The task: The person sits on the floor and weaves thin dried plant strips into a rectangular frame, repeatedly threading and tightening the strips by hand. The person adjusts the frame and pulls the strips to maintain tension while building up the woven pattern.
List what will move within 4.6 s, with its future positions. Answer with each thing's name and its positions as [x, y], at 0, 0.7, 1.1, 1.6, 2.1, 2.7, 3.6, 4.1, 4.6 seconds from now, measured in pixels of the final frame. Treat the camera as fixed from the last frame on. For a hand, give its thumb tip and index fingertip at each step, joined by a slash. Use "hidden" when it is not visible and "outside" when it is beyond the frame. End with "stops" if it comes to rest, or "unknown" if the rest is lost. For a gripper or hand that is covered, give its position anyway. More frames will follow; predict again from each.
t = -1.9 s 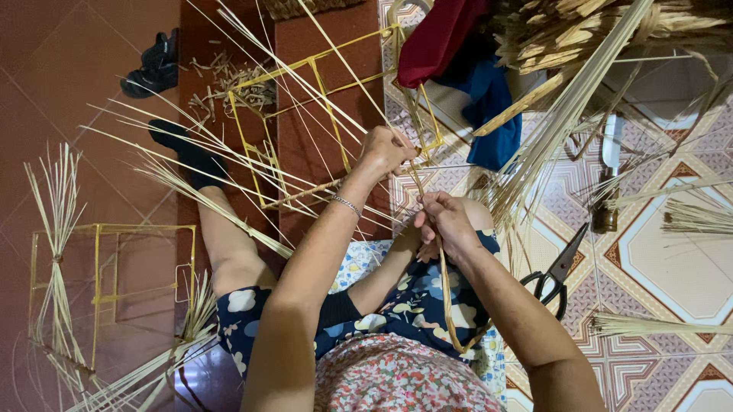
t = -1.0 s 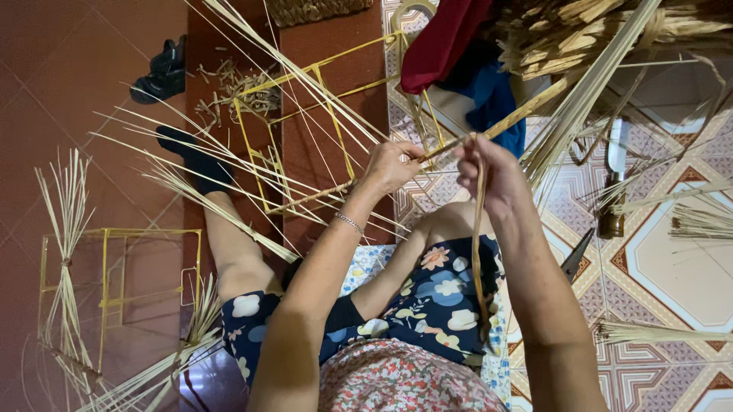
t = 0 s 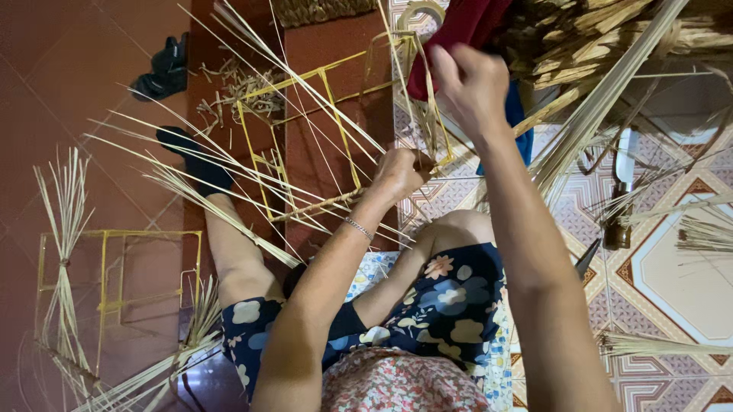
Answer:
flat tan dried plant strip: [426, 74] [427, 125] [440, 178] [480, 145] [474, 51] [445, 138] [440, 117] [438, 118] [413, 137]
left hand: [420, 177]/[417, 174] [428, 172]/[429, 159] [430, 171]/[432, 164] [427, 171]/[432, 160] [424, 171]/[423, 166] [421, 175]/[434, 170] [417, 177]/[422, 170] [408, 180]/[417, 170] [422, 178]/[423, 166]
right hand: [437, 57]/[448, 79] [439, 182]/[443, 173] [442, 199]/[449, 191] [500, 143]/[493, 144] [414, 84]/[413, 73] [435, 185]/[439, 173] [459, 144]/[461, 127] [447, 123]/[439, 108] [427, 189]/[437, 177]

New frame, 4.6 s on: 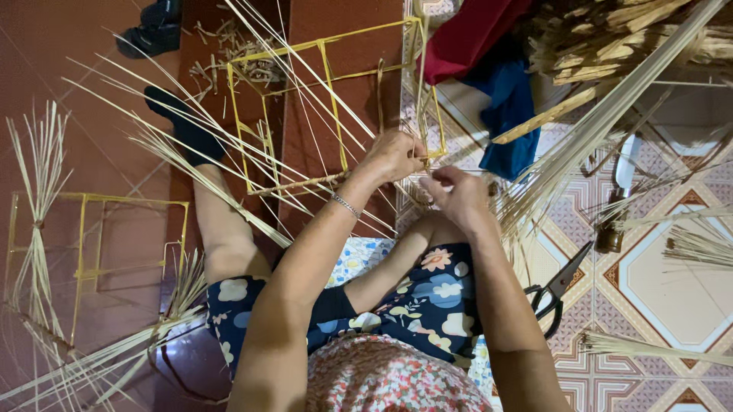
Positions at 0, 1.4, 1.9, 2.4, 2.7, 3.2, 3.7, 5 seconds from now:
yellow wire frame with attached reeds: [333, 109] [339, 106] [351, 99] [348, 102] [344, 104] [354, 105] stops
flat tan dried plant strip: [417, 126] [475, 222] [520, 234] [490, 216] [490, 219] [497, 221] stops
tied bundle of thin pale reeds: [213, 188] [213, 188] [213, 188] [217, 187] [220, 184] [225, 188] [226, 179] [208, 177]
left hand: [421, 169]/[423, 157] [414, 158]/[415, 118] [282, 222]/[283, 211] [265, 209]/[268, 209] [274, 201]/[273, 203] [263, 197]/[260, 193] [251, 200]/[250, 197] [227, 188]/[225, 187]
right hand: [426, 180]/[437, 170] [513, 257]/[525, 241] [446, 158]/[446, 157] [439, 155]/[435, 153] [442, 156]/[438, 157] [446, 152]/[444, 156] stops

